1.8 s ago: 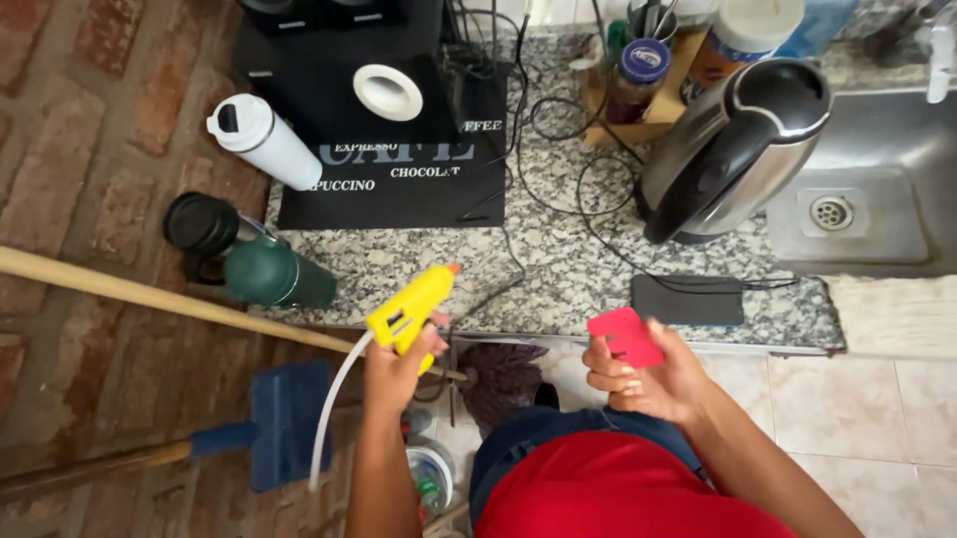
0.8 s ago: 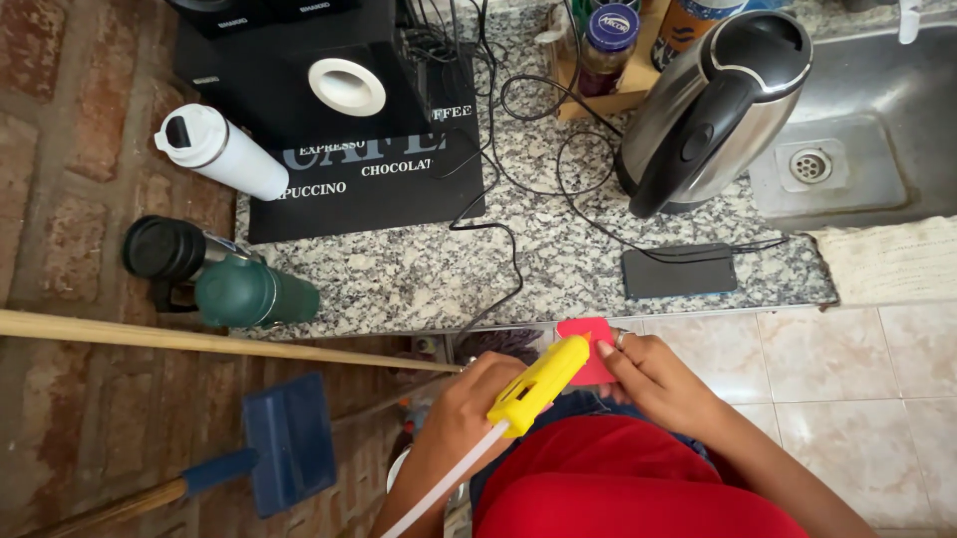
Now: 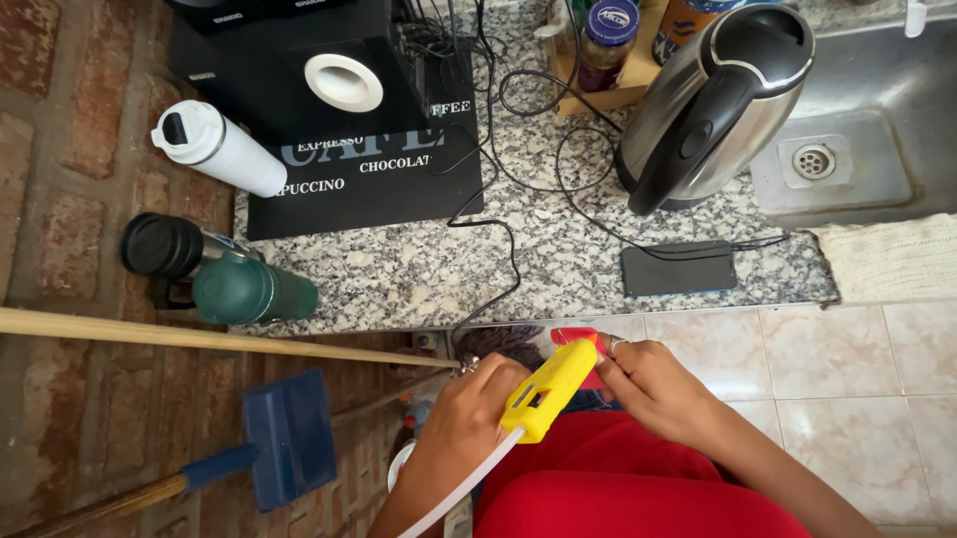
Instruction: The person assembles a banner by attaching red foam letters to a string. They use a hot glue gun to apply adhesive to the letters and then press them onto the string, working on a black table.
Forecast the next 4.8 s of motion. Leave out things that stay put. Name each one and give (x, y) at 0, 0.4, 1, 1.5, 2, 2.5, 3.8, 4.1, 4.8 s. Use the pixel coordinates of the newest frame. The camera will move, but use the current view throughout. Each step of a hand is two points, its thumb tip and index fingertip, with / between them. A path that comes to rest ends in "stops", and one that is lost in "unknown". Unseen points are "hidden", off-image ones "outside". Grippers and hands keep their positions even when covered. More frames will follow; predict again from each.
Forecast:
yellow hot glue gun: (549, 390) (548, 387) (544, 384) (537, 384) (531, 385) (524, 385) (433, 294) (404, 263) (426, 247)
red foam letter E: (582, 356) (580, 356) (582, 355) (586, 357) (591, 356) (593, 355) (603, 320) (655, 346) (801, 366)
left hand: (524, 406)/(528, 389) (529, 407)/(520, 393) (526, 406)/(511, 394) (513, 401)/(504, 395) (500, 405)/(495, 398) (497, 405)/(489, 401) (454, 326)/(419, 283) (430, 293)/(384, 264) (489, 294)/(467, 272)
right hand: (597, 358)/(603, 384) (596, 357)/(610, 385) (596, 355)/(621, 385) (598, 354)/(617, 384) (604, 352)/(619, 392) (608, 350)/(619, 395) (613, 316)/(609, 361) (667, 344)/(663, 391) (817, 368)/(810, 413)

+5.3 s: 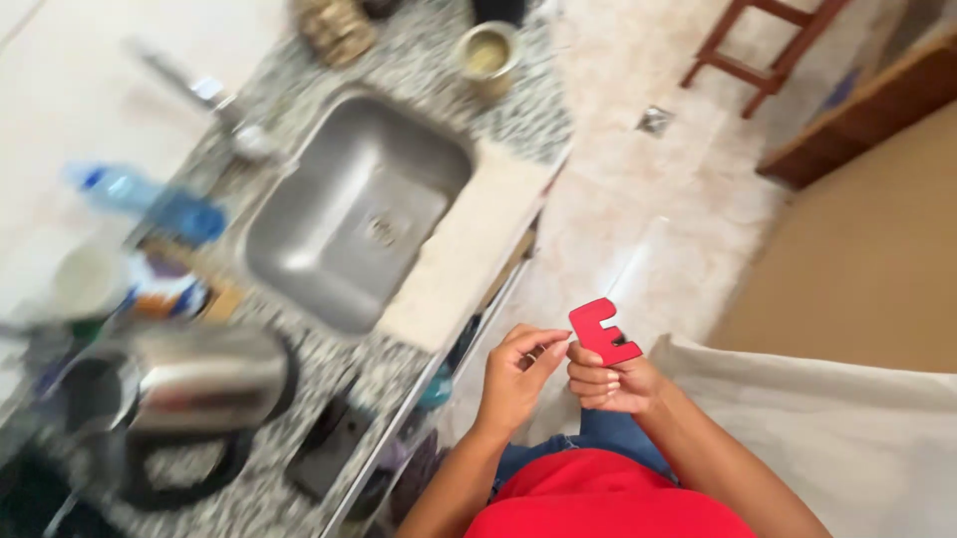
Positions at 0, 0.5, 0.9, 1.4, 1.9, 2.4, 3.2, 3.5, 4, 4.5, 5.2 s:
red foam letter E: (603, 332) (781, 99) outside outside outside outside outside outside outside outside outside
left hand: (566, 345)/(566, 336) (762, 92)/(757, 95) outside outside outside outside outside outside outside outside outside
right hand: (599, 347)/(599, 361) (760, 116)/(773, 125) outside outside outside outside outside outside outside outside outside

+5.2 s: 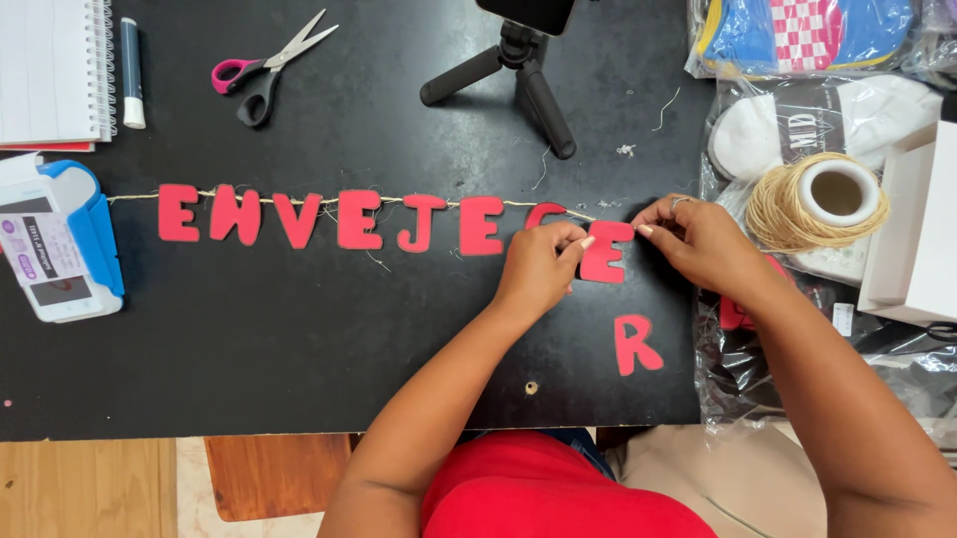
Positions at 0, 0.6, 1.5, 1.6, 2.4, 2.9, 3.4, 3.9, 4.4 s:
left hand: (580, 248)/(587, 244) (578, 244)/(584, 239) (570, 254)/(580, 239) (566, 251)/(582, 233) (581, 282)/(596, 252) (586, 282)/(598, 252) (595, 285)/(608, 258) (595, 283)/(605, 254) (557, 269)/(580, 245)
right hand: (642, 234)/(637, 229) (648, 231)/(637, 234) (634, 238)/(639, 240) (633, 238)/(639, 240) (632, 241)/(640, 241) (632, 238)/(638, 241) (629, 239)/(642, 241) (631, 237)/(652, 238) (682, 247)/(673, 229)

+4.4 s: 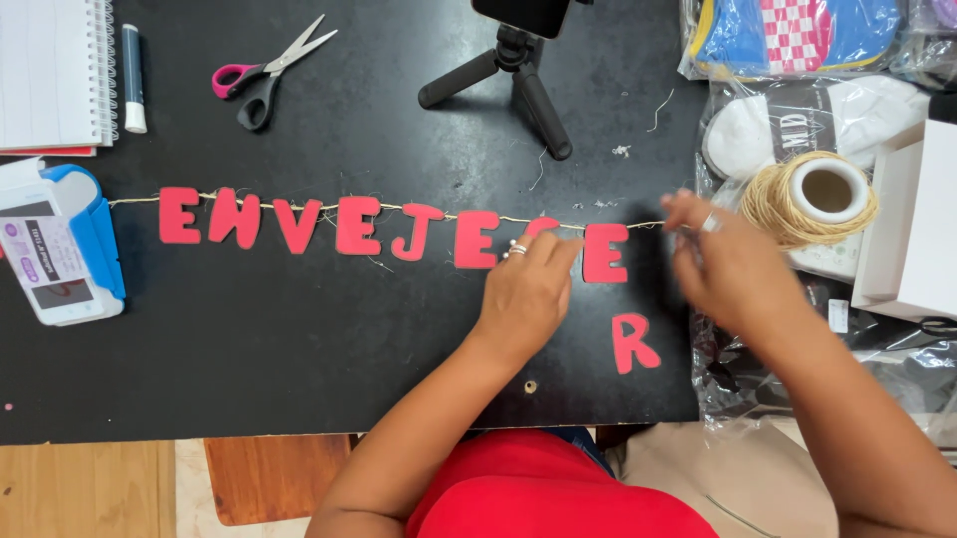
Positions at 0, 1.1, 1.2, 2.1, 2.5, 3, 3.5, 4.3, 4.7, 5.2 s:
red foam letter R: (634, 344) (634, 344) (634, 344) (596, 381) (620, 450) outside outside outside outside outside
left hand: (555, 267)/(577, 242) (599, 264)/(599, 224) (595, 264)/(596, 223) (487, 362)/(508, 346) (238, 390)/(93, 388) outside outside outside outside outside
right hand: (679, 243)/(669, 225) (640, 278)/(628, 268) (643, 278)/(631, 266) (599, 431)/(578, 402) (644, 516)/(627, 490) outside outside outside outside outside

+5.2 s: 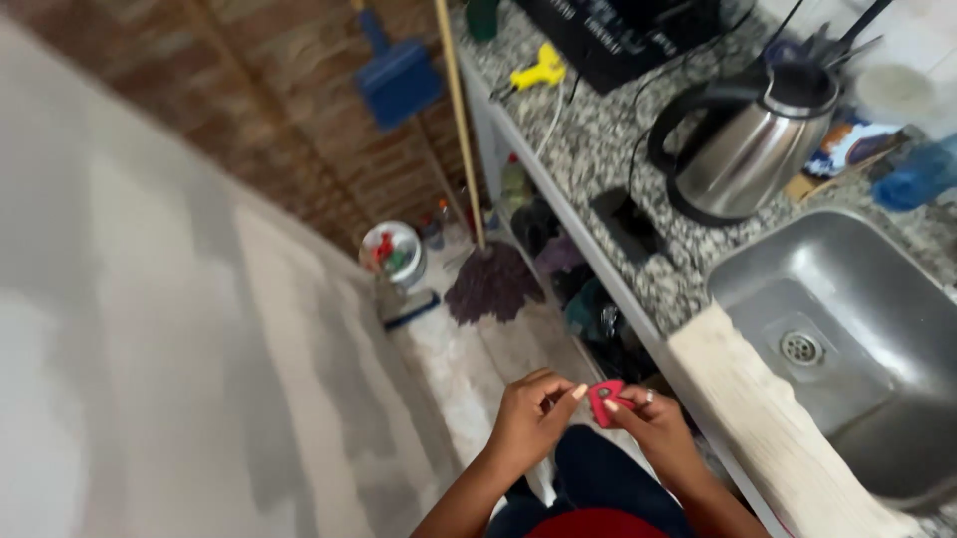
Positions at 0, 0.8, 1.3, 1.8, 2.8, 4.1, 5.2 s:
yellow hot glue gun: (541, 69) (544, 51) outside outside outside outside outside
red foam letter R: (610, 402) (596, 224) (576, 134) (544, 125) (524, 118) stops
left hand: (581, 387)/(578, 402) (530, 87)/(532, 68) (516, 58)/(515, 36) (474, 31)/(500, 34) (489, 35)/(509, 37) (491, 43)/(501, 41) (488, 50)/(501, 45)
right hand: (609, 405)/(604, 410) (595, 217)/(590, 218) (562, 123)/(563, 137) (527, 108)/(530, 114) (510, 94)/(509, 102) stops

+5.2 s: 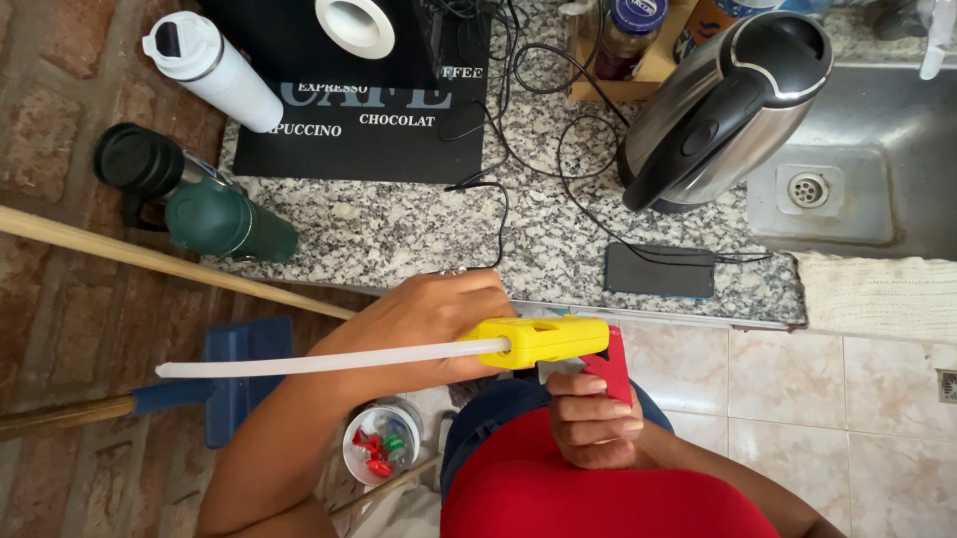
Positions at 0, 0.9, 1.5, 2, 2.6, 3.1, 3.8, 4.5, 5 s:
yellow hot glue gun: (535, 341) (524, 338) (517, 336) (511, 333) (469, 295) (397, 245) (403, 221) (403, 221) hidden
red foam letter R: (609, 365) (609, 360) (606, 359) (603, 355) (584, 333) (593, 307) (622, 294) (944, 417) outside
left hand: (509, 368)/(500, 335) (500, 364)/(486, 334) (489, 356)/(480, 337) (481, 356)/(473, 335) (464, 333)/(470, 328) (419, 270)/(377, 243) (437, 256)/(378, 232) (864, 407)/(869, 407) outside
right hand: (585, 374)/(601, 386) (587, 380)/(602, 382) (588, 377)/(603, 381) (587, 376)/(602, 379) (582, 354)/(581, 353) (599, 306)/(591, 320) (630, 294)/(624, 309) (940, 424)/(936, 431) outside

